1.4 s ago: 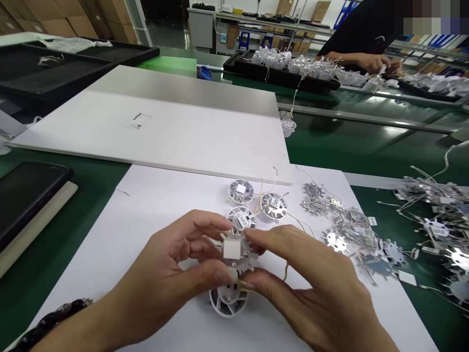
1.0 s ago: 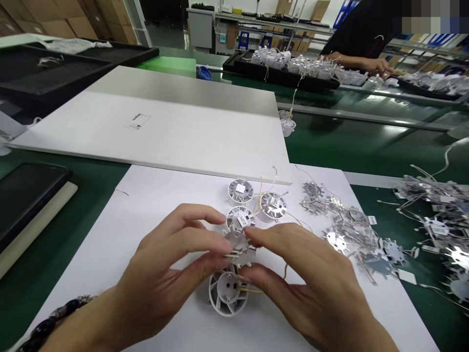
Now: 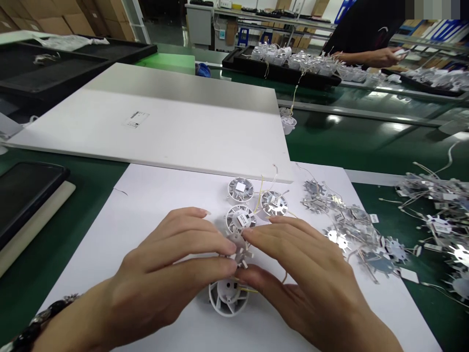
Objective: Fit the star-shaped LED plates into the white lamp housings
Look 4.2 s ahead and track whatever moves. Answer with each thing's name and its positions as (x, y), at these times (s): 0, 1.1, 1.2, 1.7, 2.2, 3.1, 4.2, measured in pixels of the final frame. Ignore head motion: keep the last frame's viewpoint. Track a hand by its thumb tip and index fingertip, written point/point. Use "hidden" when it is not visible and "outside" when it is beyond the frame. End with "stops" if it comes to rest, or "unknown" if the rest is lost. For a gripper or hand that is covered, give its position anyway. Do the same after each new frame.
star-shaped LED plate: (239, 250) (228, 258) (227, 258) (231, 258) (235, 271) (230, 275) (238, 271)
left hand: (204, 259)/(239, 277) (240, 276)/(232, 247) (235, 280)/(234, 252) (236, 279)/(234, 265) (254, 290)/(236, 272) (237, 272)/(228, 265) (255, 284)/(228, 266)
right hand: (244, 250)/(244, 245) (250, 252)/(235, 248) (251, 253)/(237, 263) (263, 267)/(238, 279) (233, 264)/(247, 285) (273, 285)/(269, 290) unknown

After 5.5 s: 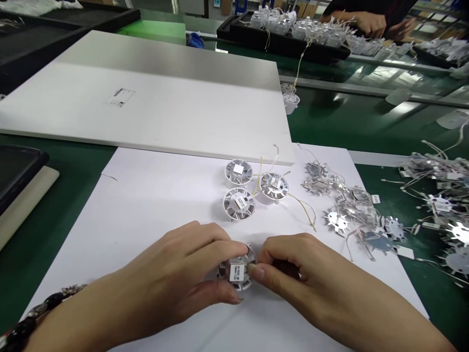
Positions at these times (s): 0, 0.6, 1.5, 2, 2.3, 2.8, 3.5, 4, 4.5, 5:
star-shaped LED plate: (237, 269) (237, 268) (238, 267) (235, 266) (237, 265) (240, 264) (243, 263) (275, 249) (259, 218) (278, 224)
white round lamp housing: (237, 271) (237, 270) (242, 268) (240, 268) (241, 266) (243, 268) (246, 275) (275, 251) (259, 220) (278, 227)
white lamp housing with LED plate: (239, 204) (239, 204) (239, 204) (239, 204) (239, 204) (239, 204) (239, 204) (232, 206) (180, 226) (186, 231)
left hand: (242, 290)/(244, 262) (239, 278)/(247, 254) (247, 279)/(249, 250) (240, 277)/(247, 252) (235, 272)/(250, 255) (240, 275)/(245, 254) (239, 283)/(255, 258) (230, 224)/(242, 211) (178, 228)/(203, 221) (186, 246)/(208, 250)
right hand: (245, 262)/(272, 295) (251, 262)/(277, 292) (272, 265)/(263, 285) (277, 268)/(278, 283) (271, 264)/(261, 282) (265, 263)/(257, 278) (296, 271)/(283, 273) (275, 256)/(263, 239) (246, 233)/(248, 204) (273, 235)/(269, 215)

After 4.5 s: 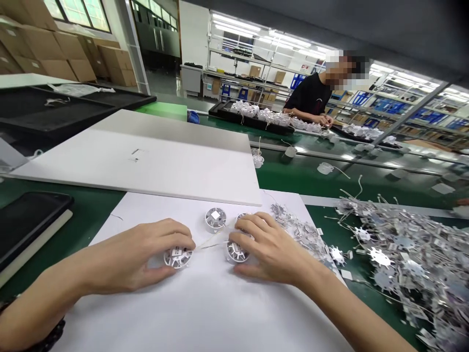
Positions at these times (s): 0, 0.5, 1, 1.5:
star-shaped LED plate: (237, 248) (249, 251) (232, 240) (234, 235)
white round lamp housing: (237, 250) (250, 253) (232, 243) (234, 238)
white lamp housing with LED plate: (177, 255) (179, 262) (211, 286) (211, 286)
left hand: (175, 257)/(195, 250) (179, 276)/(197, 278) (220, 310)/(222, 295) (219, 318)/(222, 294)
right hand: (228, 264)/(229, 237) (247, 260)/(244, 245) (223, 272)/(211, 211) (227, 240)/(226, 206)

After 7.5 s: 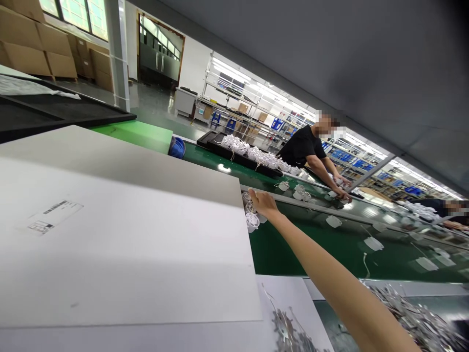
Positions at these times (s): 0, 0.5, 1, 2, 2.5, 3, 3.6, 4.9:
white round lamp housing: hidden hidden (277, 281) outside outside outside stops
white round lamp housing: hidden hidden (273, 243) outside outside outside stops
right hand: (246, 197)/(249, 195) (248, 196)/(251, 194) (290, 210)/(302, 250) outside outside outside outside outside

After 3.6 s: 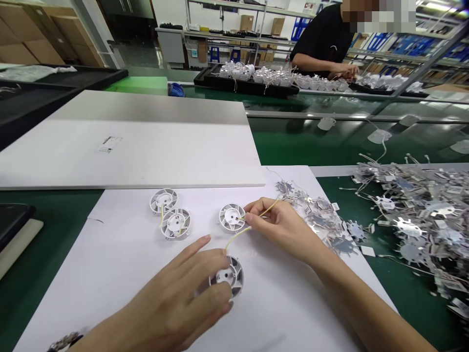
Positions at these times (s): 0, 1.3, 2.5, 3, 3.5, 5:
white round lamp housing: (226, 278) (217, 274) (224, 277) (220, 282) (214, 287) (215, 286)
white round lamp housing: (232, 217) (231, 226) (232, 233) stops
left hand: (221, 290)/(226, 295) (211, 282)/(223, 259) (234, 291)/(230, 264) (224, 285)/(231, 271) (207, 289)/(234, 286) (205, 286)/(232, 284)
right hand: (241, 216)/(250, 223) (245, 221)/(255, 232) (247, 265)/(252, 269) (239, 259)/(253, 279) (240, 254)/(258, 272) (279, 181)/(281, 182)

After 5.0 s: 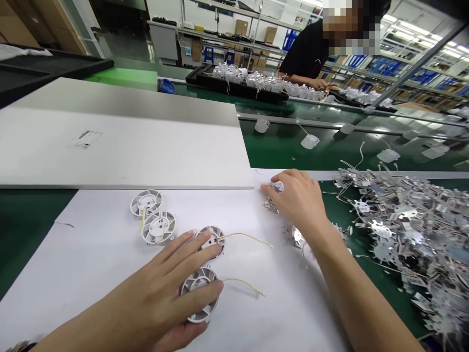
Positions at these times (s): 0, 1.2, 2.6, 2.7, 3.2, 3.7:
star-shaped LED plate: (277, 188) (232, 247) (198, 247) (201, 245) (205, 238) (210, 243)
left hand: (188, 296)/(217, 292) (185, 288)/(195, 242) (202, 250)/(205, 225) (207, 248)/(209, 225) (209, 232)/(213, 217) (211, 252)/(216, 228)
right hand: (268, 184)/(269, 185) (275, 200)/(270, 217) (201, 241)/(212, 257) (205, 239)/(214, 256) (210, 239)/(218, 249) (218, 233)/(226, 252)

